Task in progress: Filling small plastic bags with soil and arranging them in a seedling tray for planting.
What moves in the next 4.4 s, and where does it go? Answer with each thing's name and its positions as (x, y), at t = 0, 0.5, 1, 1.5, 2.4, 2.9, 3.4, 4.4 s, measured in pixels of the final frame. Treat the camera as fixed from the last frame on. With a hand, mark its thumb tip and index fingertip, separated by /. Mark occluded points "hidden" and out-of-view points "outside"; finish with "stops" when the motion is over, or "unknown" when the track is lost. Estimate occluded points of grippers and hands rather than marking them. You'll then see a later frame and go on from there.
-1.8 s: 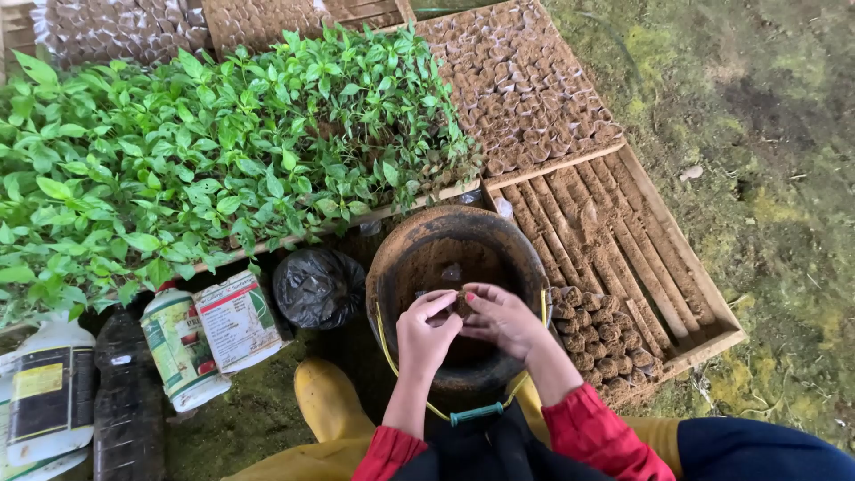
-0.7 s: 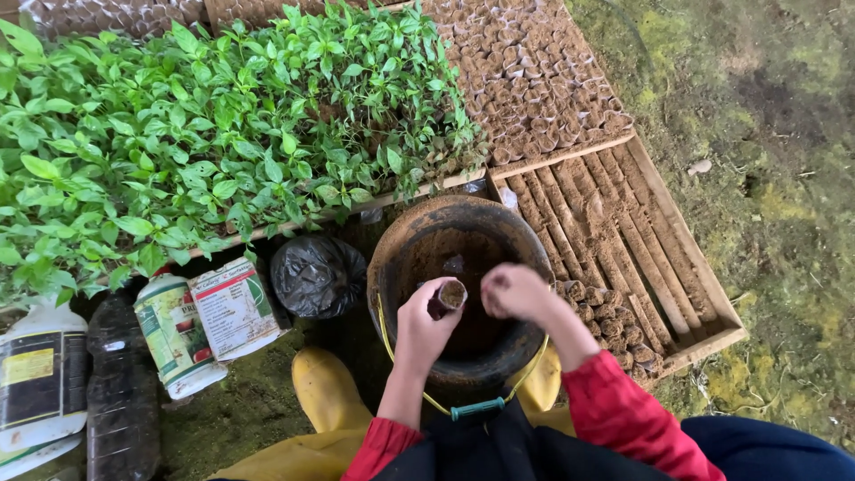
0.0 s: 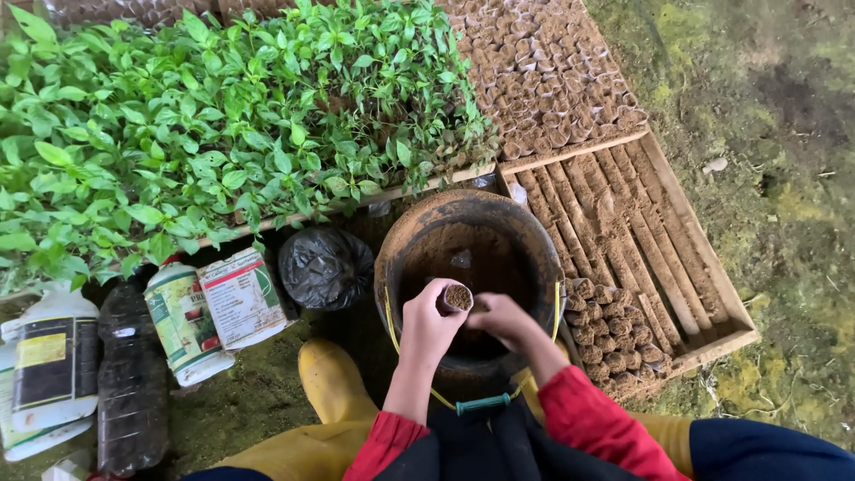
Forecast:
small plastic seedling bag: (456, 299) (459, 305) (465, 301) (462, 302) (468, 300) (462, 298) (467, 295) (593, 256)
left hand: (467, 306)/(463, 290) (474, 312)/(465, 292) (480, 314)/(471, 289) (480, 307)/(471, 285) (483, 315)/(471, 283) (476, 311)/(475, 282) (483, 314)/(467, 284) (530, 347)/(518, 312)
right hand: (467, 324)/(463, 308) (498, 241)/(488, 263) (487, 247)/(488, 255) (470, 299)/(479, 284) (508, 238)/(501, 262) (462, 294)/(475, 282) (481, 267)/(460, 276) (608, 267)/(584, 263)

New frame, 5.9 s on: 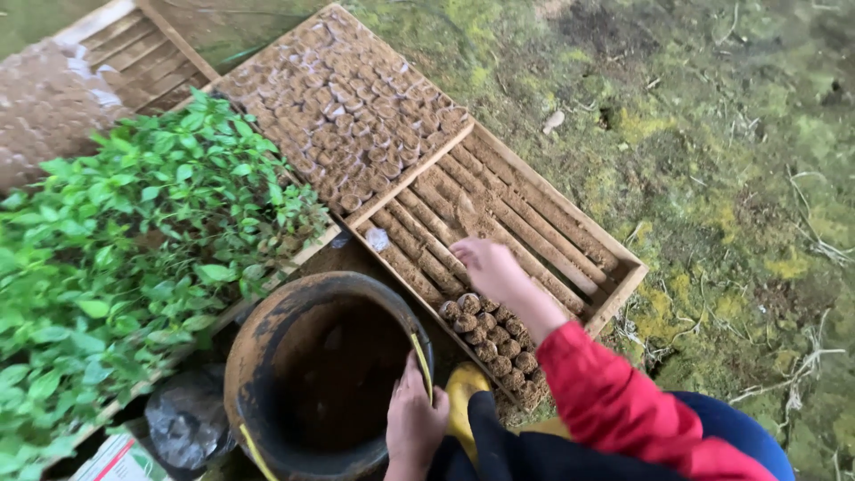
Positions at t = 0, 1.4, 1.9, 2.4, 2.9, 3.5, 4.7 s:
small plastic seedling bag: hidden (345, 380) (343, 386) (333, 378) (318, 375) (324, 382) (347, 379)
left hand: (433, 394)/(410, 353) (334, 385)/(326, 366) (327, 395)/(339, 385) (323, 392)/(333, 372) (314, 386)/(313, 377) (322, 397)/(323, 380) (355, 394)/(351, 363)
right hand: (480, 266)/(450, 249) (363, 374)/(356, 363) (359, 380)/(349, 368) (423, 347)/(418, 329) (405, 329)/(395, 316) (389, 385)/(400, 372) (344, 323)/(343, 367)

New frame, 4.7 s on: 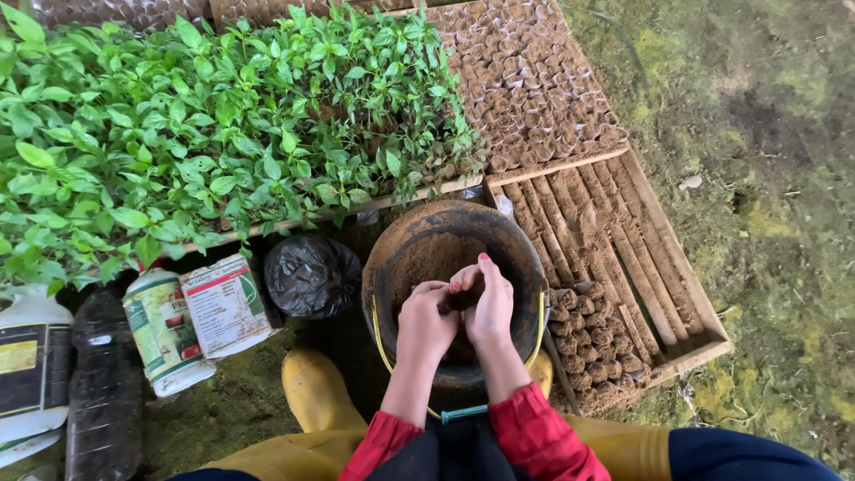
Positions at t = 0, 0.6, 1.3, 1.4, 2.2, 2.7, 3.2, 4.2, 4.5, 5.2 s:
small plastic seedling bag: (452, 302) (453, 301) (450, 288) (450, 289) (460, 297) (457, 292) (460, 297) (470, 288) (466, 299) (461, 306)
left hand: (454, 317)/(457, 291) (448, 313)/(457, 294) (444, 303)/(448, 279) (447, 302)/(448, 278) (450, 301)/(458, 287) (448, 302)/(456, 282) (461, 303)/(465, 282) (464, 293)/(470, 262) (466, 317)/(466, 270) (468, 314)/(470, 296)
right hand: (486, 252)/(470, 286) (461, 303)/(461, 291) (480, 295)/(478, 273) (478, 323)/(480, 289) (462, 296)/(470, 291) (481, 267)/(483, 270) (499, 247)/(488, 262) (478, 296)/(479, 283) (478, 296)/(476, 282) (496, 252)/(488, 278)

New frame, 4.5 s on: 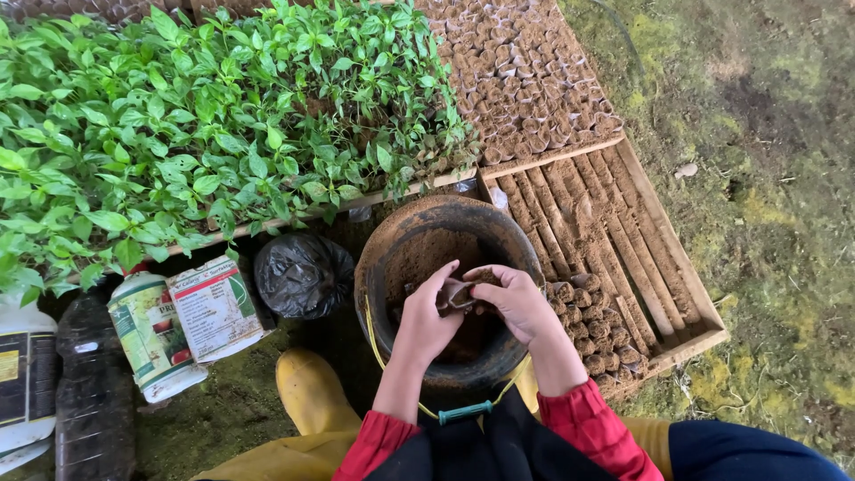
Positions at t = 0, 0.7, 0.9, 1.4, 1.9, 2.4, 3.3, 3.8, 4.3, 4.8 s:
small plastic seedling bag: (457, 295) (452, 302) (454, 303) (455, 300) (444, 291) (443, 287) (449, 289) (446, 293) (557, 291) (572, 267)
left hand: (457, 314)/(456, 266) (460, 311)/(461, 292) (460, 311)/(460, 294) (470, 297)/(459, 286) (449, 300)/(449, 278) (452, 303)/(450, 273) (458, 306)/(447, 262) (462, 305)/(435, 257) (505, 326)/(481, 268) (537, 430)/(563, 402)
right hand: (469, 292)/(468, 277) (486, 248)/(479, 274) (485, 249)/(473, 278) (458, 301)/(458, 277) (469, 267)/(471, 259) (456, 335)/(460, 331) (467, 281)/(447, 270) (475, 312)/(442, 273) (570, 311)/(552, 292) (580, 276)/(567, 270)

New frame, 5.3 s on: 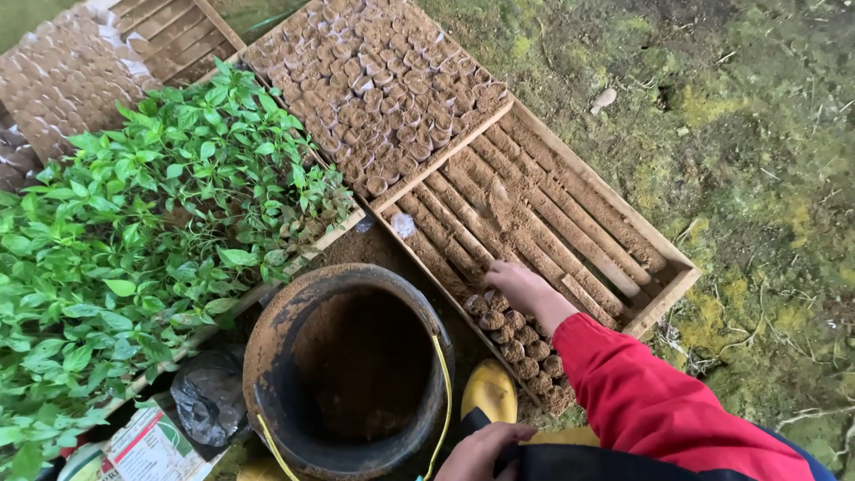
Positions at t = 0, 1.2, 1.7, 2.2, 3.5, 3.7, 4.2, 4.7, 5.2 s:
small plastic seedling bag: hidden hidden (361, 380) (356, 379) (359, 387) (358, 382) (360, 374) (366, 366) (378, 362)
left hand: (506, 472)/(529, 437) (339, 424)/(341, 384) (339, 404)/(338, 375) (343, 399)/(345, 370) (352, 389)/(334, 360) (341, 395)/(331, 368) (355, 389)/(342, 364) (366, 391)/(357, 371) (366, 396)/(373, 385)
right hand: (500, 288)/(485, 287) (370, 387)/(347, 387) (376, 383)/(365, 380) (371, 382)/(363, 378) (365, 371)/(359, 375) (364, 369)/(361, 369) (364, 366)/(359, 369) (379, 352)/(373, 356) (382, 346)/(378, 353)

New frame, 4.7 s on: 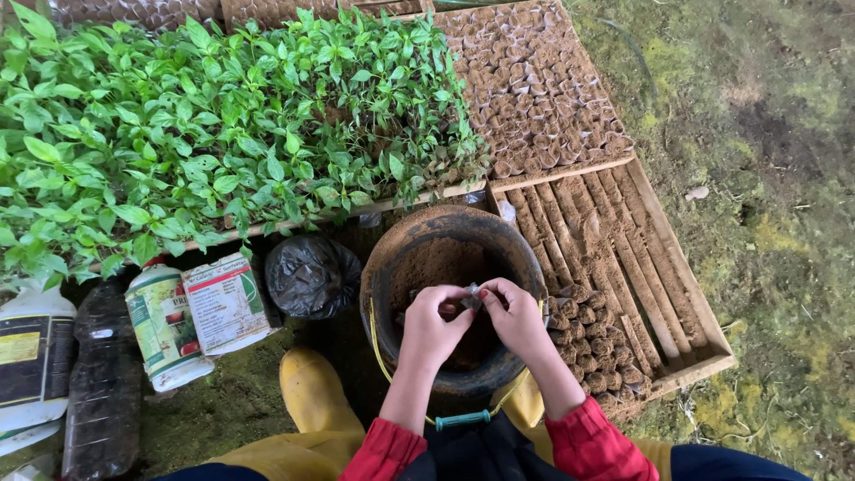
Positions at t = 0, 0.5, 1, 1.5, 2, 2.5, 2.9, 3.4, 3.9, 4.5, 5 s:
small plastic seedling bag: (472, 298) (480, 300) (467, 298) (464, 298) (465, 295) (463, 294) (468, 295) (450, 285) (436, 287) (446, 303) (460, 311)
left hand: (472, 315)/(467, 297) (468, 320)/(472, 316) (469, 314)/(457, 299) (451, 301)/(445, 296) (450, 307)/(461, 302) (450, 303)/(458, 291) (458, 304)/(462, 280) (438, 301)/(450, 284) (429, 303)/(432, 274) (439, 314)/(446, 297) (458, 322)/(467, 304)
right hand: (483, 293)/(475, 294) (490, 288)/(482, 292) (477, 296)/(467, 302) (479, 302)/(476, 303) (479, 301)/(474, 302) (481, 300)/(476, 301) (486, 290)/(483, 290) (459, 288)/(456, 280) (456, 344)/(463, 323) (489, 272)/(480, 286) (507, 254)/(495, 282)

